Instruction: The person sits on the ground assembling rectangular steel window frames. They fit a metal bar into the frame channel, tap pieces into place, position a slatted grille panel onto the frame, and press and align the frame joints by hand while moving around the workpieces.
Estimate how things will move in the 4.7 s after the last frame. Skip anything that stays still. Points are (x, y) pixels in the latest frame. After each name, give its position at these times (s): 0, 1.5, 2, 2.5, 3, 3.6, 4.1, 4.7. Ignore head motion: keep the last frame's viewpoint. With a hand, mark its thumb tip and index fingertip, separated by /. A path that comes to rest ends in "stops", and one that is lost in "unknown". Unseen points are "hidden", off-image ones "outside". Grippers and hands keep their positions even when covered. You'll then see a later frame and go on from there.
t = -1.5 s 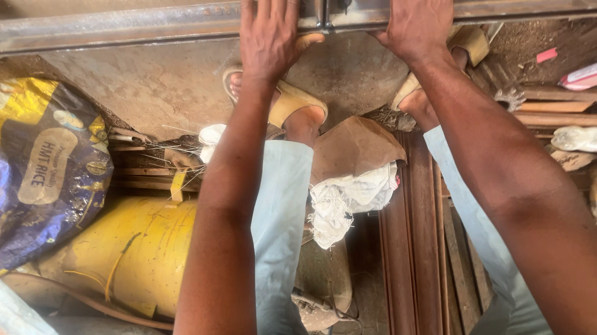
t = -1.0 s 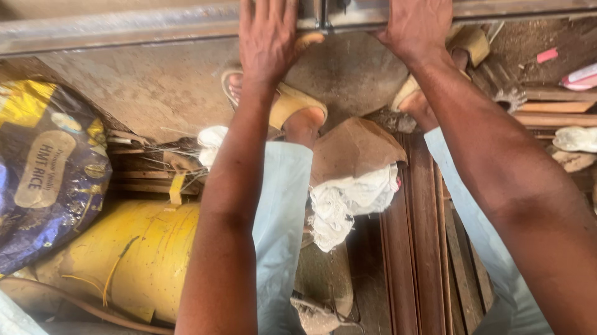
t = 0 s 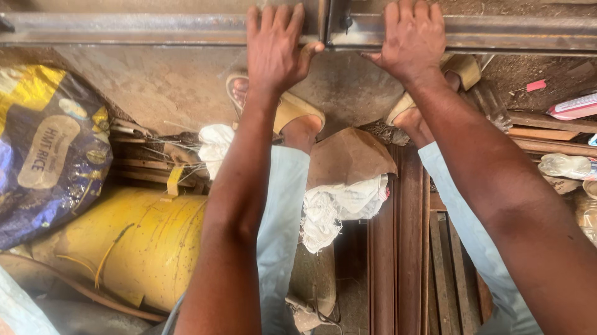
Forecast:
steel window frame with slatted grille: (462, 32) (501, 26) (497, 26) (481, 32) (469, 33) (474, 33) hidden hidden
left hand: (324, 43)/(297, 4) (324, 49)/(299, 10) (323, 47)/outside (417, 55)/outside (424, 49)/(416, 2) (424, 49)/(415, 1) (333, 147)/(315, 125) (233, 330)/(234, 308)
right hand: (366, 53)/(396, 18) (368, 59)/(391, 21) (369, 57)/(391, 18) (433, 58)/(459, 13) (451, 60)/(490, 27) (451, 57)/(486, 23) (386, 157)/(420, 111) outside

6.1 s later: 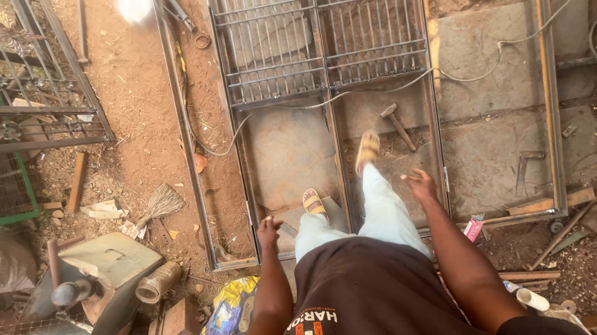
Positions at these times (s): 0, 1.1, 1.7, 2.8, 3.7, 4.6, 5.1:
left hand: (270, 211)/(275, 210) (289, 184)/(290, 186) (279, 175)/(280, 175) (280, 181)/(280, 181) (281, 182)/(279, 183) (292, 60)/(291, 65) (367, 66)/(361, 74)
right hand: (397, 174)/(411, 165) (401, 90)/(406, 86) (390, 81)/(389, 79) (394, 96)/(395, 97) (388, 103)/(390, 103) (437, 108)/(433, 110) (504, 66)/(498, 73)

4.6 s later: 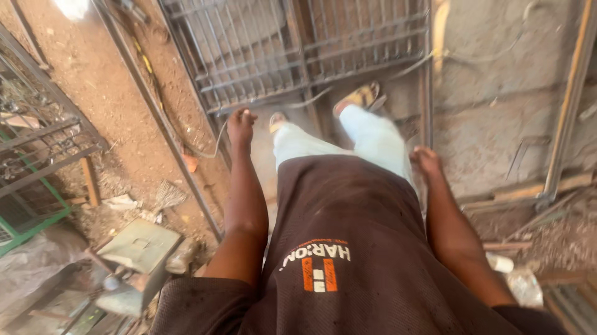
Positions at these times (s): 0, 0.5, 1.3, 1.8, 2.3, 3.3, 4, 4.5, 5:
steel window frame with slatted grille: (364, 51) (364, 51) (364, 51) (364, 51) (364, 51) outside outside outside outside
left hand: (251, 108)/(252, 108) (336, 104)/(331, 107) outside outside outside outside outside outside outside
right hand: (414, 142)/(411, 141) (498, 96)/(492, 99) outside outside outside outside outside outside outside

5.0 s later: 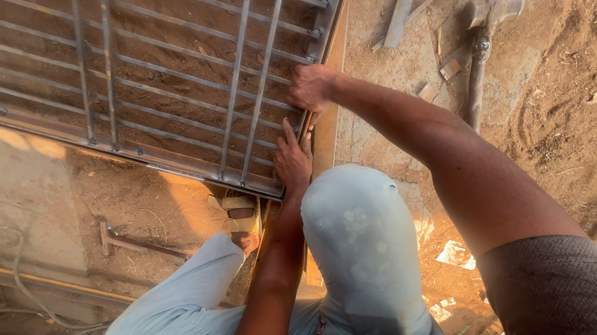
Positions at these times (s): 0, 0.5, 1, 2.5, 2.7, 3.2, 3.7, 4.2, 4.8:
steel window frame with slatted grille: (173, 88) (172, 86) (174, 86) (168, 75) (166, 77) (164, 76) (165, 71) (163, 66) (138, 104)
left hand: (310, 128)/(282, 111) (310, 128)/(282, 112) (310, 128)/(282, 111) (315, 128)/(288, 111) (315, 129)/(288, 111) (314, 129)/(287, 111) (310, 126)/(285, 110) (311, 125)/(286, 109) (294, 155)/(276, 130)
right hand: (305, 122)/(305, 94) (312, 127)/(307, 95) (313, 124)/(308, 95) (316, 119)/(314, 94) (308, 110)/(310, 94) (310, 119)/(311, 95) (317, 131)/(307, 98) (317, 126)/(303, 103) (302, 176)/(313, 139)

